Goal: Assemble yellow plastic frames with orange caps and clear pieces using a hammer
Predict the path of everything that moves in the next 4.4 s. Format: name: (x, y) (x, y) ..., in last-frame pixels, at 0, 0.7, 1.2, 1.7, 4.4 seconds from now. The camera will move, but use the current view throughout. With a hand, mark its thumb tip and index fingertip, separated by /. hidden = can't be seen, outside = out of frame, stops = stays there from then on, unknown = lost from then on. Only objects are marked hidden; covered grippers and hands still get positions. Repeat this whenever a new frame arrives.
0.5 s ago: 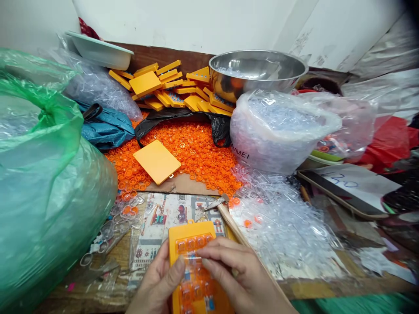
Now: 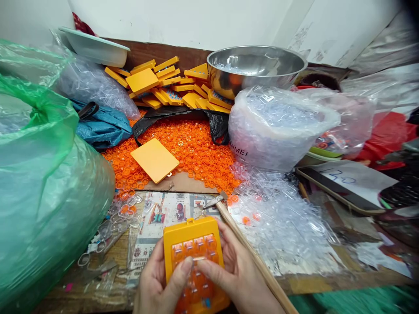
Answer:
yellow plastic frame with orange caps: (195, 266) (198, 259) (194, 252) (190, 245) (184, 261)
clear plastic piece: (197, 259) (191, 242) (188, 233) (184, 235) (192, 276)
clear plastic piece: hidden hidden (247, 190) (196, 275) hidden
left hand: (190, 254)/(181, 230) (185, 233)/(192, 227) (197, 280)/(200, 234) (208, 281)/(194, 243) unknown
right hand: (197, 259)/(206, 220) (243, 186)/(244, 185) (248, 194)/(244, 191) (213, 279)/(209, 276) (214, 251)/(217, 242)

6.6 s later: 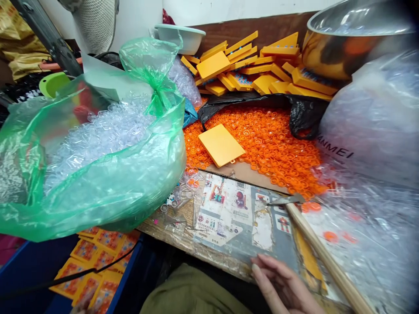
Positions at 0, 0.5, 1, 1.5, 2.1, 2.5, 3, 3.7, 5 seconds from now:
yellow plastic frame with blue switches: (221, 145) (221, 145) (239, 153) (272, 235) (277, 235) stops
wooden-handled hammer: (309, 234) (309, 234) (309, 234) (314, 234) (337, 247) (321, 251) (326, 254) hidden (366, 255)

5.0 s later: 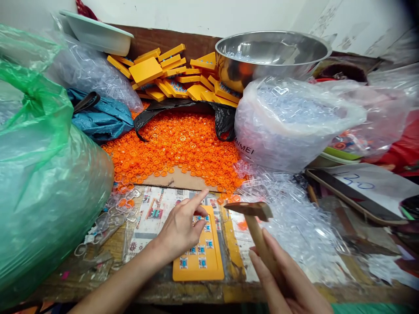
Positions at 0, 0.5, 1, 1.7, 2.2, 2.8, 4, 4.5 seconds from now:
wooden-handled hammer: (258, 237) (257, 242) (256, 247) (239, 235) (249, 237) (250, 238) (238, 239) (248, 239)
left hand: (200, 220)/(208, 191) (243, 236)/(246, 235) (208, 218)/(219, 201) (207, 220)/(208, 195) (176, 171)/(178, 171) (185, 178)/(185, 182) (189, 203)/(188, 186) (179, 180)/(183, 183)

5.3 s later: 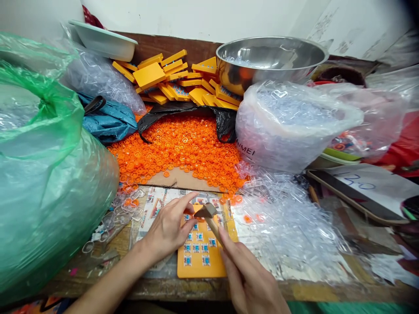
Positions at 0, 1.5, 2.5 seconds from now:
wooden-handled hammer: (217, 232) (222, 235) (249, 234)
left hand: (191, 218)/(197, 194) (186, 216)/(194, 197) (137, 204)/(138, 203)
right hand: (231, 258)/(219, 226) (229, 258)/(223, 229) (248, 255)/(256, 229)

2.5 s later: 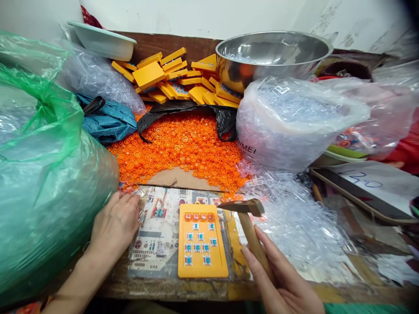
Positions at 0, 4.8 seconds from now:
wooden-handled hammer: (251, 234) (239, 237)
left hand: (137, 204)/(138, 202) (216, 270)/(190, 222)
right hand: (250, 254)/(257, 228) (237, 259)/(237, 231)

